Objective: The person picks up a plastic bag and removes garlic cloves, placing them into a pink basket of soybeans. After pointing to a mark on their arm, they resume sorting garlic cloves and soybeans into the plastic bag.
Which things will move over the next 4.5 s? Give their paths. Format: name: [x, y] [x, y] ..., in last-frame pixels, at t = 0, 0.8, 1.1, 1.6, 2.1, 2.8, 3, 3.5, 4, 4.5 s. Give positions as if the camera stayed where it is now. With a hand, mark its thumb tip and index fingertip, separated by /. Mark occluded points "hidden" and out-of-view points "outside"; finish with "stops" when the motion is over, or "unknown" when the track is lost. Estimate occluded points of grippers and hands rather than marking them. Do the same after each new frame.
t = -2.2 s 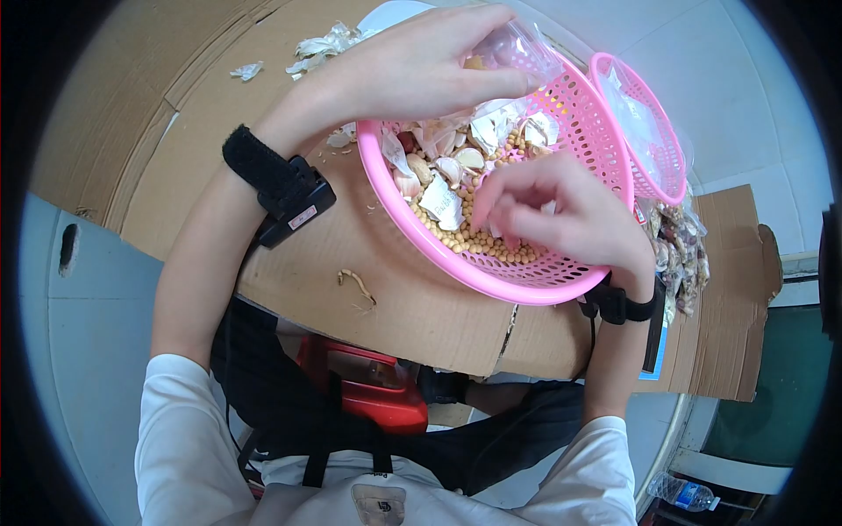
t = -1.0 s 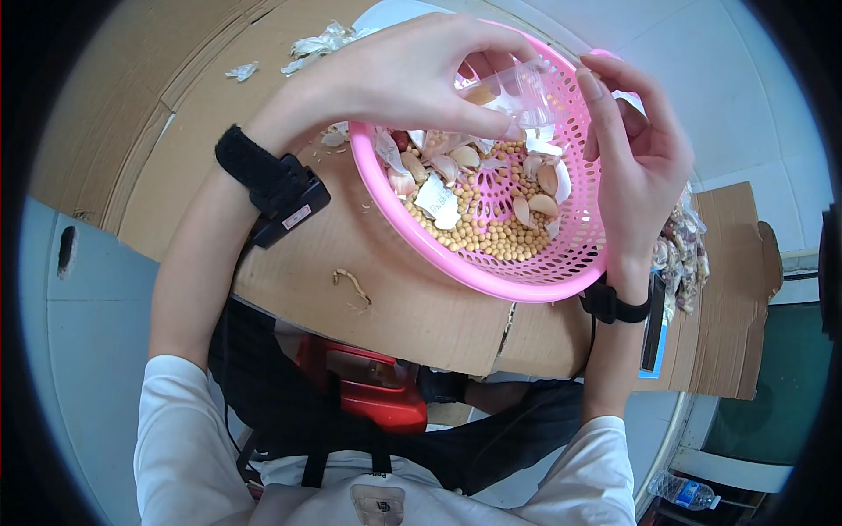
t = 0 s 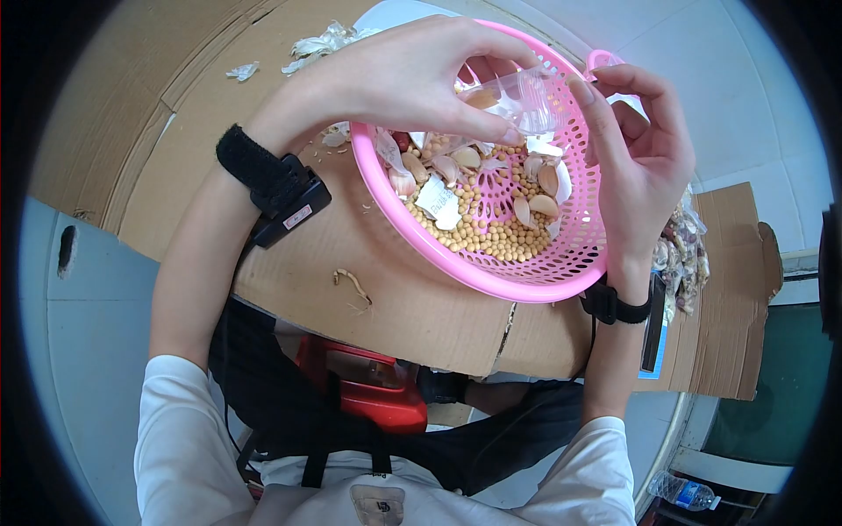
small clear zip bag: [516, 101] [513, 82] [511, 81] [511, 81] [510, 81] [510, 82] [512, 82] [516, 111] [509, 108] [450, 97]
left hand: [514, 138]/[534, 76] [533, 109]/[520, 71] [541, 104]/[525, 69] [522, 108]/[506, 72] [534, 106]/[518, 71] [536, 107]/[515, 75] [525, 109]/[512, 75] [508, 138]/[534, 90] [505, 140]/[535, 85] [499, 129]/[546, 80]
right hand: [576, 90]/[597, 74] [492, 232]/[490, 223] [493, 227]/[492, 219] [493, 224]/[489, 213] [496, 224]/[498, 214] [476, 204]/[487, 210] [480, 185]/[497, 199] [600, 81]/[586, 130] [590, 79]/[584, 135] [694, 80]/[680, 118]

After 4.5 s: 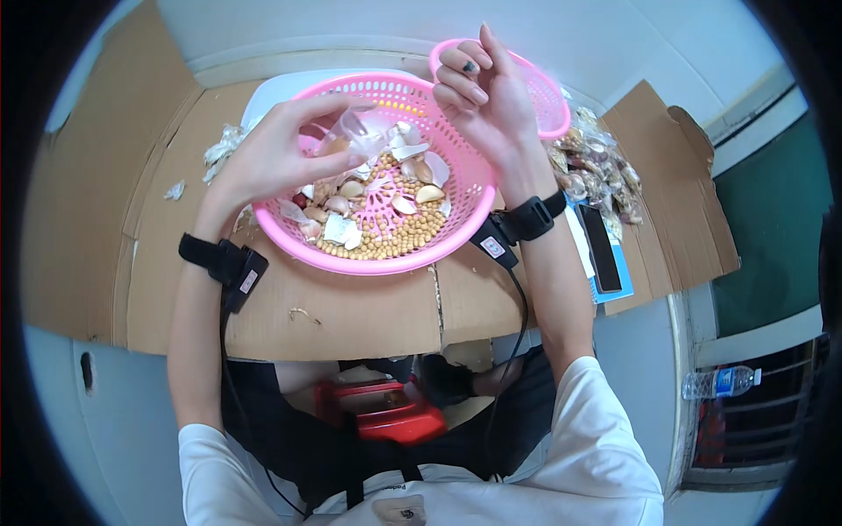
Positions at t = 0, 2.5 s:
small clear zip bag: [347, 139] [365, 191]

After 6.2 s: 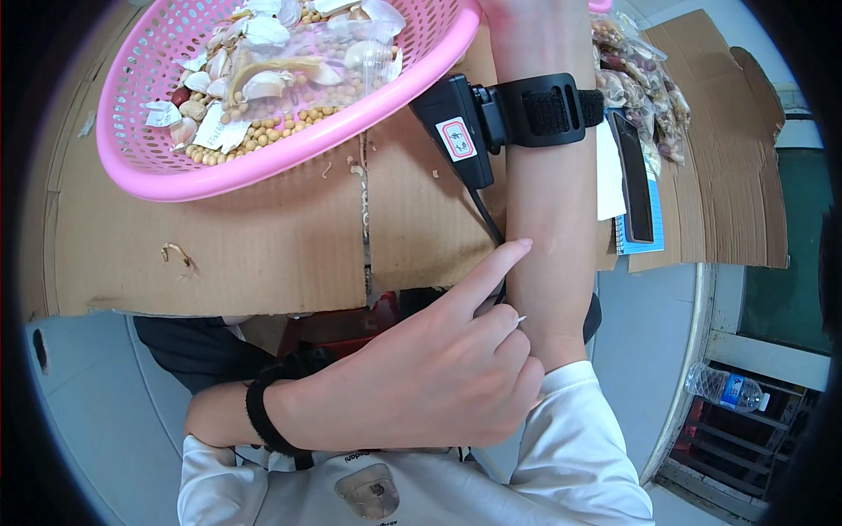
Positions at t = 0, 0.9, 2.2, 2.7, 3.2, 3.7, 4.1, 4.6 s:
small clear zip bag: [313, 72] [313, 72] [324, 76] [324, 50] outside outside outside [258, 2]
left hand: [512, 389]/[467, 381] [521, 393]/[493, 372] [269, 108]/[303, 10] [277, 92]/outside outside outside outside [248, 11]/outside

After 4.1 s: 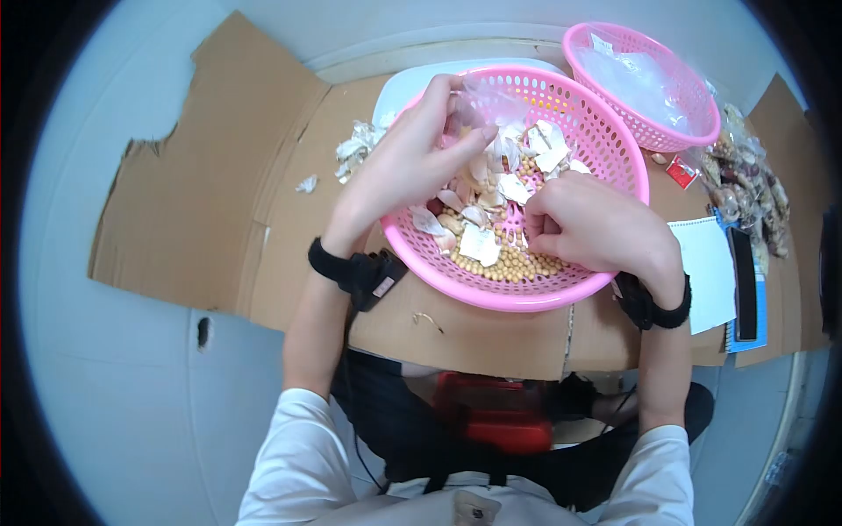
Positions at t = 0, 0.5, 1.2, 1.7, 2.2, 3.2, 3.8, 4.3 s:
small clear zip bag: [482, 121] [493, 147] [492, 160] [486, 148] [482, 151] [482, 158] [466, 138] [467, 138]
left hand: [494, 135]/[474, 98] [513, 179]/[506, 118] [509, 189]/[516, 126] [500, 177]/[509, 125] [493, 171]/[500, 125] [497, 192]/[503, 121] [487, 142]/[485, 95] [488, 147]/[485, 95]
right hand: [543, 241]/[547, 235] [545, 132]/[536, 135] [537, 126]/[522, 124] [529, 129]/[530, 149] [533, 248]/[537, 243] [520, 147]/[510, 139] [534, 246]/[524, 229] [538, 244]/[532, 244]

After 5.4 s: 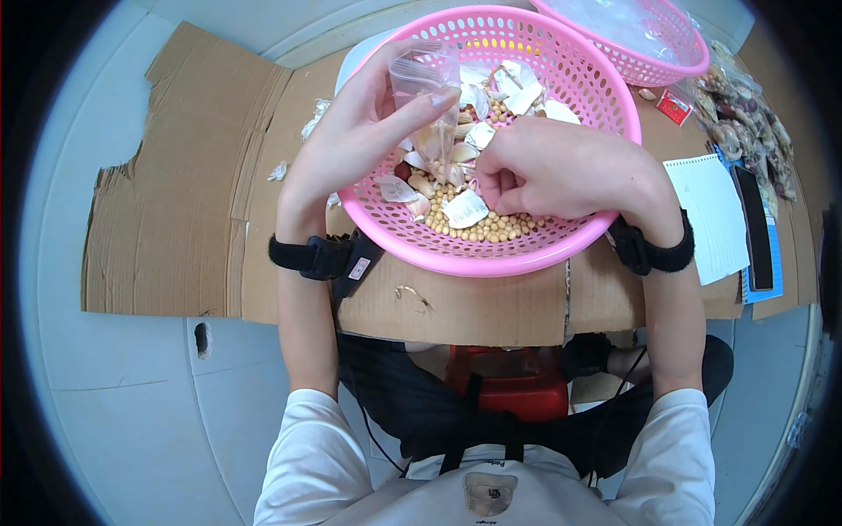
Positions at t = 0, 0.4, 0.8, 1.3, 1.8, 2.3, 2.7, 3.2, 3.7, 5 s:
small clear zip bag: [428, 97] [427, 97] [427, 98] [426, 96] [406, 80] [406, 81] [407, 84] [410, 88] [429, 97] [413, 92]
pinkish white garlic clove: [454, 174] [454, 174] [454, 174] [454, 174] [454, 174] [460, 179] [464, 182] [471, 101] [449, 90] hidden
left hand: [443, 99]/[438, 52] [440, 99]/[436, 49] [442, 100]/[438, 49] [441, 95]/[438, 49] [427, 64]/[411, 31] [427, 64]/[416, 33] [428, 65]/[413, 34] [433, 74]/[421, 36] [457, 126]/[449, 55] [431, 74]/[417, 38]
right hand: [506, 201]/[509, 195] [503, 193]/[504, 188] [504, 188]/[501, 184] [502, 193]/[501, 185] [497, 201]/[465, 181] [497, 212]/[458, 182] [505, 201]/[470, 179] [486, 110]/[497, 109] [461, 48]/[459, 48] [482, 152]/[499, 156]

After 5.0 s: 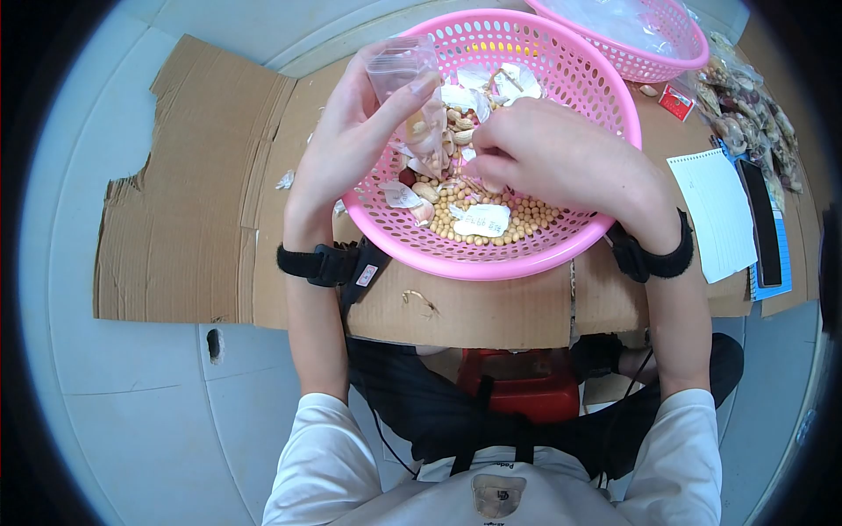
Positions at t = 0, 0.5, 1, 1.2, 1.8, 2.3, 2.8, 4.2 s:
small clear zip bag: [412, 100] [429, 110] [413, 101] [412, 102] [414, 102] [415, 104] [414, 103] [431, 108]
cream garlic clove: [472, 168] [434, 100] hidden hidden hidden hidden hidden hidden
peanut in shell: [464, 137] [464, 137] [464, 137] [464, 137] hidden hidden [484, 181] [470, 49]
left hand: [428, 82]/[413, 46] [457, 125]/[448, 64] [430, 85]/[416, 47] [433, 84]/[418, 47] [433, 85]/[417, 46] [434, 84]/[418, 45] [434, 86]/[418, 46] [455, 130]/[445, 65]
right hand: [483, 157]/[501, 159] [451, 65]/[448, 70] [525, 128]/[508, 104] [523, 138]/[502, 109] [502, 174]/[474, 141] [503, 162]/[494, 146] [508, 183]/[493, 166] [460, 54]/[468, 48]

